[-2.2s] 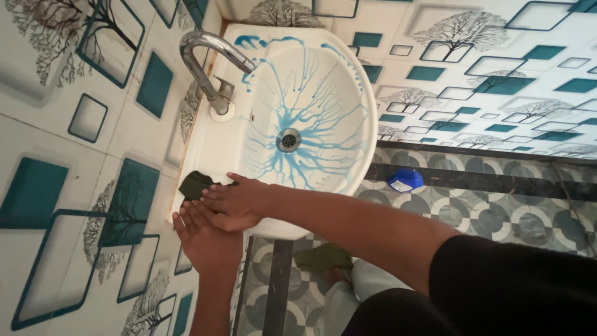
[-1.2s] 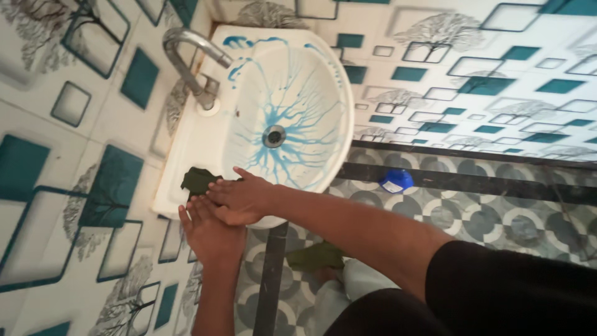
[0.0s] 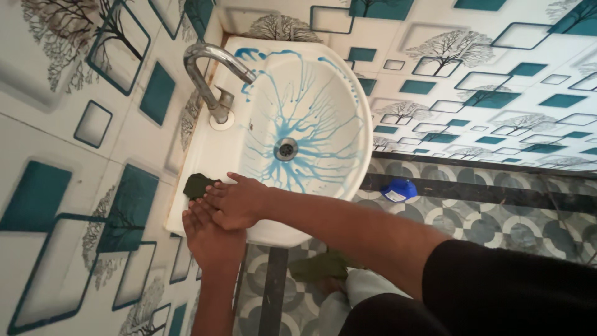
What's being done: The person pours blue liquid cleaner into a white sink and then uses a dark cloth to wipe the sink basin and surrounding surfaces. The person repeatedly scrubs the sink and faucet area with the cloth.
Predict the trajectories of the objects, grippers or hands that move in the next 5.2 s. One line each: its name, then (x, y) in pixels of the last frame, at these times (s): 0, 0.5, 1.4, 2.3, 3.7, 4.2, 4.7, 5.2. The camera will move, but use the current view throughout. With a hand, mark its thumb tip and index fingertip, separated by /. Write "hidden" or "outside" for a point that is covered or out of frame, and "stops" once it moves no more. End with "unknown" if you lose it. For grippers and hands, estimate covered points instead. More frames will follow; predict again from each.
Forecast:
dark green scrubbing cloth: (201, 188) (199, 180) (213, 196) (203, 184) (214, 200) (206, 190) (199, 184) (214, 199)
left hand: (234, 216)/(205, 195) (229, 210)/(204, 186) (238, 220)/(212, 209) (220, 208)/(201, 193) (224, 227)/(219, 215) (215, 217)/(205, 200) (220, 210)/(204, 197) (236, 232)/(219, 217)
right hand: (215, 215)/(206, 196) (210, 206)/(202, 188) (246, 223)/(220, 208) (235, 200)/(207, 186) (253, 221)/(222, 207) (235, 209)/(207, 195) (231, 208)/(208, 191) (248, 234)/(225, 207)

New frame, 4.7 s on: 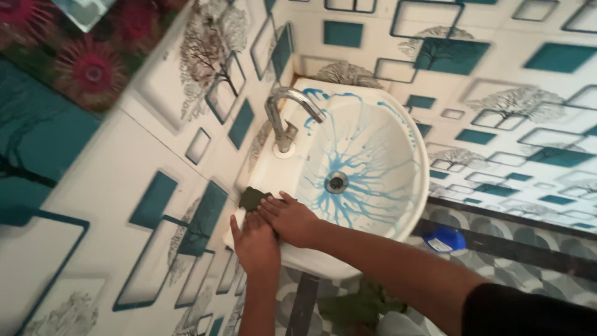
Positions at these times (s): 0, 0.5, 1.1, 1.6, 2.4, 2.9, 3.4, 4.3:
dark green scrubbing cloth: (255, 202) (266, 218) (302, 235) (325, 248) (322, 244) (332, 245) (323, 241) (320, 248)
left hand: (270, 229)/(258, 214) (281, 252)/(269, 235) (310, 269)/(304, 252) (329, 273)/(326, 265) (321, 269)/(316, 259) (328, 267)/(324, 259) (319, 261)/(315, 254) (315, 269)/(311, 258)
right hand: (278, 229)/(261, 209) (290, 256)/(274, 227) (316, 267)/(309, 242) (349, 277)/(332, 261) (345, 276)/(329, 260) (355, 277)/(336, 258) (342, 273)/(326, 253) (339, 279)/(321, 260)

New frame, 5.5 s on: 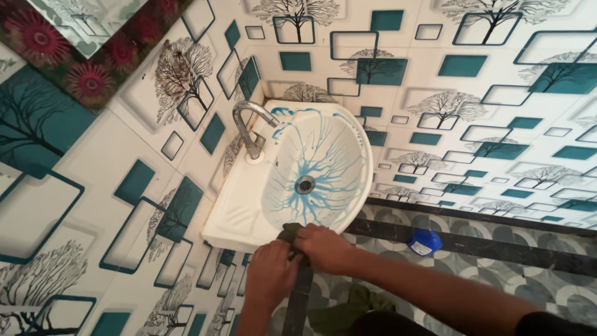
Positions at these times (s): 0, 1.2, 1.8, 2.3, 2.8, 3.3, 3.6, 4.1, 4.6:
dark green scrubbing cloth: (291, 235) (302, 233) (317, 228) (301, 235) (301, 234) (318, 228) (304, 232) (306, 231) (321, 232)
left hand: (299, 258)/(290, 249) (310, 254)/(301, 253) (328, 240)/(323, 244) (305, 255)/(300, 253) (307, 251)/(301, 249) (326, 241)/(320, 246) (305, 249)/(300, 249) (312, 245)/(306, 248) (328, 245)/(320, 246)
right hand: (305, 260)/(302, 250) (320, 254)/(308, 247) (344, 238)/(328, 232) (317, 256)/(307, 247) (320, 249)/(308, 242) (337, 241)/(329, 233) (316, 253)/(309, 241) (326, 245)/(314, 237) (336, 245)/(331, 242)

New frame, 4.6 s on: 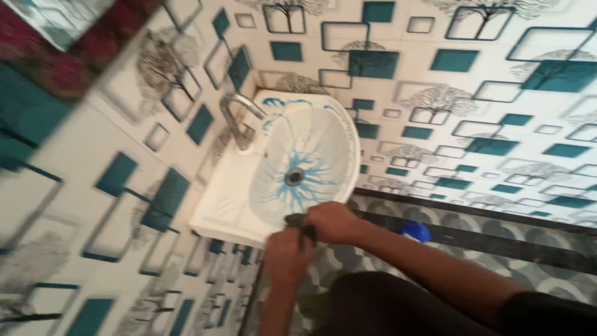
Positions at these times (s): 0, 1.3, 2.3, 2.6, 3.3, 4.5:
dark green scrubbing cloth: (299, 224) (295, 218) (311, 217) (282, 223) (318, 210) (344, 154)
left hand: (306, 238)/(298, 238) (301, 229)/(293, 232) (316, 220)/(306, 221) (287, 236)/(277, 234) (328, 218)/(321, 219) (361, 162)/(361, 164)
right hand: (315, 237)/(310, 234) (308, 232)/(307, 224) (320, 218)/(315, 213) (295, 236)/(294, 232) (334, 213)/(326, 210) (358, 150)/(350, 149)

